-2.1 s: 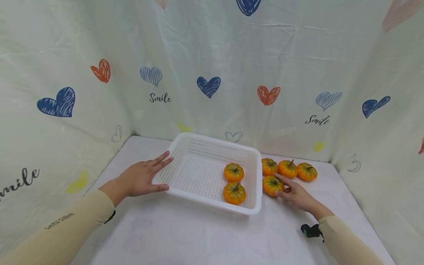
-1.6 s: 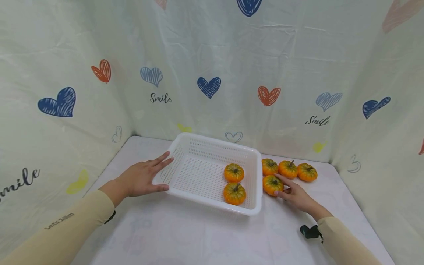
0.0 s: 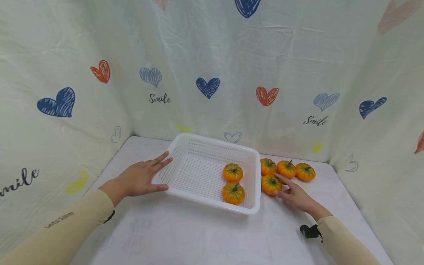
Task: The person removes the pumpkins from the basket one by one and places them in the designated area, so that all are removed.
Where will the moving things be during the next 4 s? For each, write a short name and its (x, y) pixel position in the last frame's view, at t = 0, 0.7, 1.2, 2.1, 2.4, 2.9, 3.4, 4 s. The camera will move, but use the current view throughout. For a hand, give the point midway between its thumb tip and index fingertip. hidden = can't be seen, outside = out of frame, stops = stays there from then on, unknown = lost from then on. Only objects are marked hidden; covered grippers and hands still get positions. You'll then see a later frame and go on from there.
small orange pumpkin: (233, 173) (233, 173) (233, 173) (220, 169) (218, 169) stops
right hand: (274, 185) (278, 157) (234, 152) (217, 167) (216, 168) (214, 168) stops

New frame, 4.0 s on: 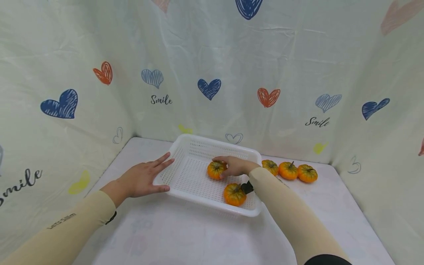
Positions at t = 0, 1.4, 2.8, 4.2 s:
small orange pumpkin: (217, 170) (225, 158) (282, 164) (294, 189)
right hand: (214, 169) (221, 158) (283, 163) (294, 189)

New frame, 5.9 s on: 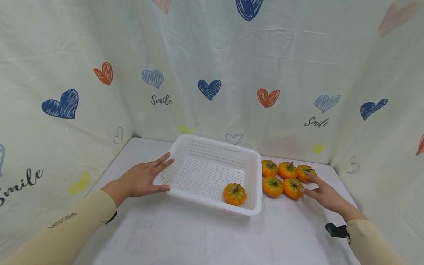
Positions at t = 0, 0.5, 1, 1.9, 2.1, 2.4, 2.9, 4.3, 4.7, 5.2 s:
small orange pumpkin: (235, 194) (235, 194) (235, 194) (233, 195) (229, 195) (218, 193) (203, 191) (195, 187) (197, 183) (205, 168)
right hand: (303, 183) (281, 155) (234, 158) (226, 181) (223, 182) (217, 182) (205, 183) (192, 188) (194, 182) (203, 168)

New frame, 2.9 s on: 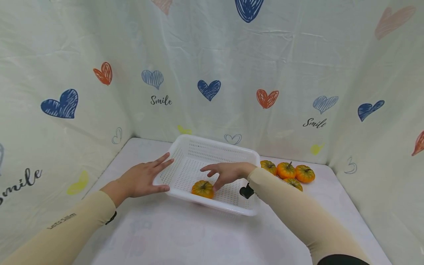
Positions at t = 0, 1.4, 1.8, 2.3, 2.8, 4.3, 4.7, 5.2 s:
small orange pumpkin: (203, 191) (195, 187) (196, 183) (204, 169) (220, 158) (305, 176) (314, 185) (314, 190)
right hand: (204, 183) (192, 188) (194, 182) (203, 168) (219, 157) (310, 176) (316, 184) (318, 190)

